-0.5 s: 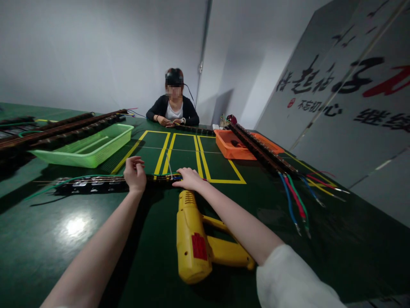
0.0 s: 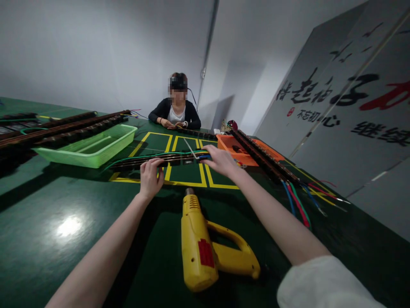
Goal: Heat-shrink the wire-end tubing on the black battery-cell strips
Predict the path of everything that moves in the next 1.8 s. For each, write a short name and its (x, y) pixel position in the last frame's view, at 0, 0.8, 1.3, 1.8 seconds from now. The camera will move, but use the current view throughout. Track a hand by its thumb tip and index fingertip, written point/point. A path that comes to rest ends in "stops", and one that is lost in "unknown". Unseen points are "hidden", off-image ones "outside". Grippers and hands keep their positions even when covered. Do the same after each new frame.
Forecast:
black battery-cell strip with colored wires: (163, 159) (272, 152) (260, 160) (243, 155)
left hand: (161, 170)/(164, 162) (175, 180)/(180, 170) (176, 181)/(181, 173) (173, 179)/(178, 172)
right hand: (202, 161)/(202, 152) (280, 158)/(287, 153) (261, 164)/(268, 159) (238, 207)/(240, 191)

